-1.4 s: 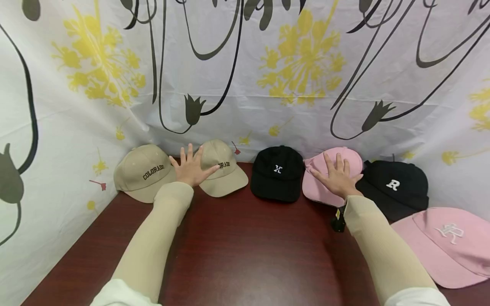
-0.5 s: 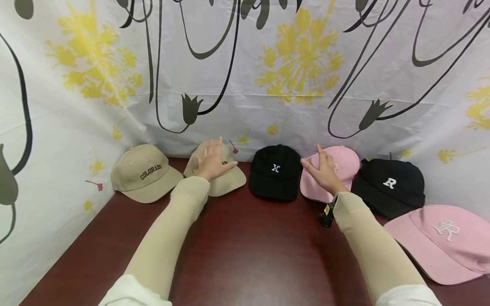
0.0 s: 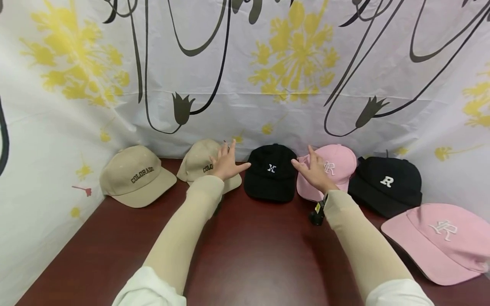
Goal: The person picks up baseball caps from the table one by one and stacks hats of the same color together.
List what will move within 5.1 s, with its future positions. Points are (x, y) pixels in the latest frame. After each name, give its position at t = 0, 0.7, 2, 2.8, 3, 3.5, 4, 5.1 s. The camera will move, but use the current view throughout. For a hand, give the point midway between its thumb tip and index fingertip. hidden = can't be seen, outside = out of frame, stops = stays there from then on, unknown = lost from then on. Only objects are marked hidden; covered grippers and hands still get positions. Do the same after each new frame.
black cap with X logo: (271, 173) (271, 173) (271, 172) (268, 171) (268, 170) (266, 169) (267, 171) (264, 202)
right hand: (307, 153) (299, 154) (287, 160) (286, 159) (286, 157) (285, 155) (288, 156) (286, 182)

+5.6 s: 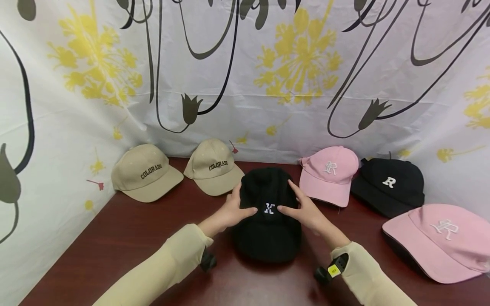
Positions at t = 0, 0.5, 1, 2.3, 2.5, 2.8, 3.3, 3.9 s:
black cap with X logo: (268, 213) (264, 226) (262, 224) (269, 227) stops
left hand: (252, 195) (249, 212) (247, 214) (259, 191) (263, 187) (271, 182) (287, 180) (303, 179)
right hand: (288, 193) (284, 206) (283, 207) (303, 196) (307, 194) (312, 193) (321, 192) (331, 192)

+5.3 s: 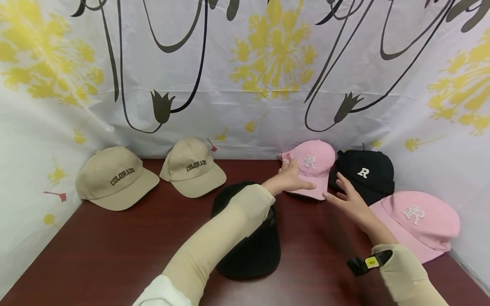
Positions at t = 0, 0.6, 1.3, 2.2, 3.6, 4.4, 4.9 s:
left hand: (309, 171) (317, 173) (327, 175) (340, 182) (353, 180) (349, 179) (349, 183)
right hand: (337, 182) (348, 180) (359, 178) (369, 180) (378, 179) (381, 178) (381, 184)

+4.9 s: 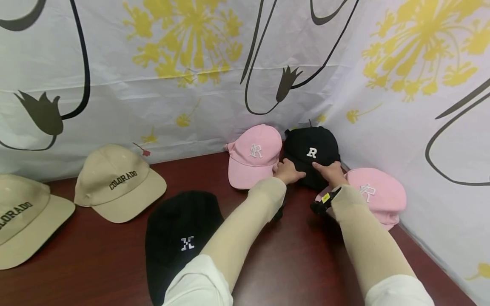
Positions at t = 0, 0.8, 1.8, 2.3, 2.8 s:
black cap with white R: (312, 156) (312, 156) (310, 155) (311, 149) (298, 148)
left hand: (300, 168) (298, 167) (296, 163) (295, 157) (278, 156)
right hand: (331, 162) (333, 161) (333, 162) (329, 156) (317, 155)

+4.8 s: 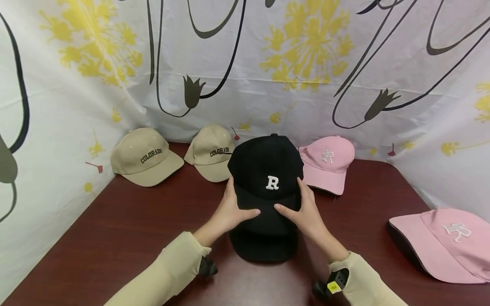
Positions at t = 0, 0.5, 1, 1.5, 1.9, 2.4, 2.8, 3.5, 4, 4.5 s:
black cap with white R: (266, 183) (264, 198) (264, 204) (266, 204) (266, 204) (266, 203) (270, 194) stops
left hand: (249, 191) (247, 207) (245, 215) (246, 216) (246, 216) (246, 212) (253, 196) (303, 176) (331, 177) unknown
right hand: (293, 191) (289, 207) (287, 210) (288, 213) (288, 214) (290, 213) (301, 207) (341, 192) (362, 188) (371, 183)

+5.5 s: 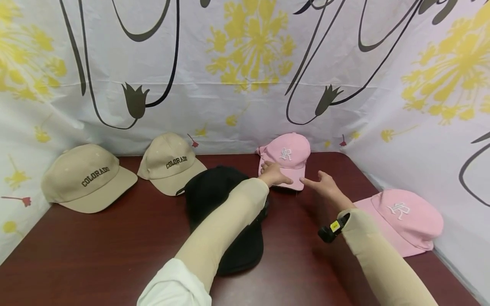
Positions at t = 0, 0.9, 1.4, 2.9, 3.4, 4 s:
pink cap with white logo: (285, 159) (285, 159) (285, 159) (292, 162) (296, 161) (302, 160)
left hand: (286, 171) (278, 175) (278, 178) (283, 174) (289, 174) (293, 175)
right hand: (315, 175) (305, 179) (302, 179) (309, 178) (315, 179) (322, 177)

